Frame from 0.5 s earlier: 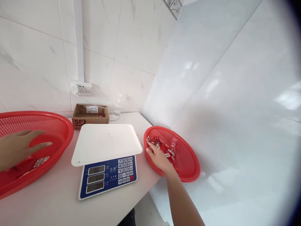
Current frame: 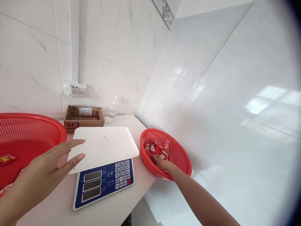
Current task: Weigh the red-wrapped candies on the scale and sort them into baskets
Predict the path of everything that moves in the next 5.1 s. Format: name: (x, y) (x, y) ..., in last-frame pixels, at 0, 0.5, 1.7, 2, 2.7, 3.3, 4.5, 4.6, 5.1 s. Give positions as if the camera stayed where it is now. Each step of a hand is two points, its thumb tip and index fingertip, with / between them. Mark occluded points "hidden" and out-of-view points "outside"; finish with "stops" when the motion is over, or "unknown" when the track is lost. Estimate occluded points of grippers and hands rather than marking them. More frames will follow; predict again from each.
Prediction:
flat red packet with gold lettering: hidden hidden (112, 139) (119, 138) (113, 140) (105, 141) stops
small red and white candy: hidden hidden (81, 136) (81, 136) (81, 136) (86, 135) (95, 140) stops
right hand: (153, 169)/(150, 155) (162, 152)/(159, 148) (112, 140)/(112, 132) (124, 134)/(121, 130) (101, 150)/(104, 141) (90, 150)/(91, 141) (147, 159)/(149, 157) stops

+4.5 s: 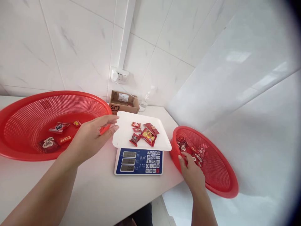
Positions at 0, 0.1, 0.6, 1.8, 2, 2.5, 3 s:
right hand: (181, 156)/(181, 154) (181, 156)/(181, 154) (180, 156)/(181, 154) (145, 145)/(146, 137) (143, 145)/(143, 137) (137, 135)/(135, 130) (140, 128)/(141, 124)

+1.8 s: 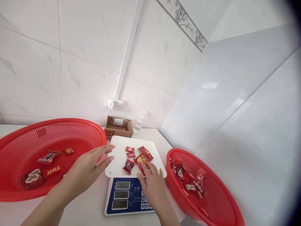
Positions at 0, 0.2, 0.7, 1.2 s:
right hand: (140, 173)/(141, 163) (137, 172)/(138, 163) (131, 161)/(130, 156) (134, 153)/(136, 149)

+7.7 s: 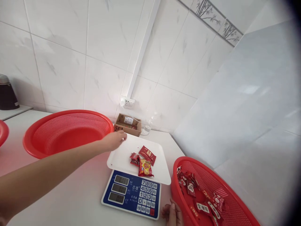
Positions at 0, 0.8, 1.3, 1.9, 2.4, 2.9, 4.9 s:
yellow and red snack packet: (145, 167) (145, 167) (145, 167) (146, 170) (111, 155) (79, 141) (79, 141)
flat red packet with gold lettering: (148, 154) (148, 154) (148, 154) (148, 154) (148, 154) (145, 153) (96, 146)
small pinkish red candy: (135, 156) (138, 156) (111, 155) (70, 154) stops
left hand: (125, 145)/(125, 140) (137, 162)/(138, 157) unknown
right hand: (171, 205)/(169, 201) (172, 204)/(169, 200) (171, 203)/(169, 200) (172, 204)/(168, 198) (173, 207)/(170, 203) (146, 158)/(146, 149) unknown

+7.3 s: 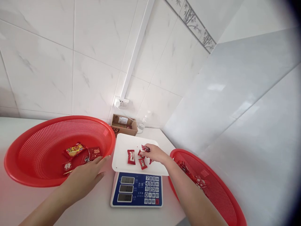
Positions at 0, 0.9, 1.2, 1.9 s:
right hand: (142, 154)/(145, 154) (148, 143)/(148, 145) (147, 146)/(146, 144) (146, 149)/(142, 144)

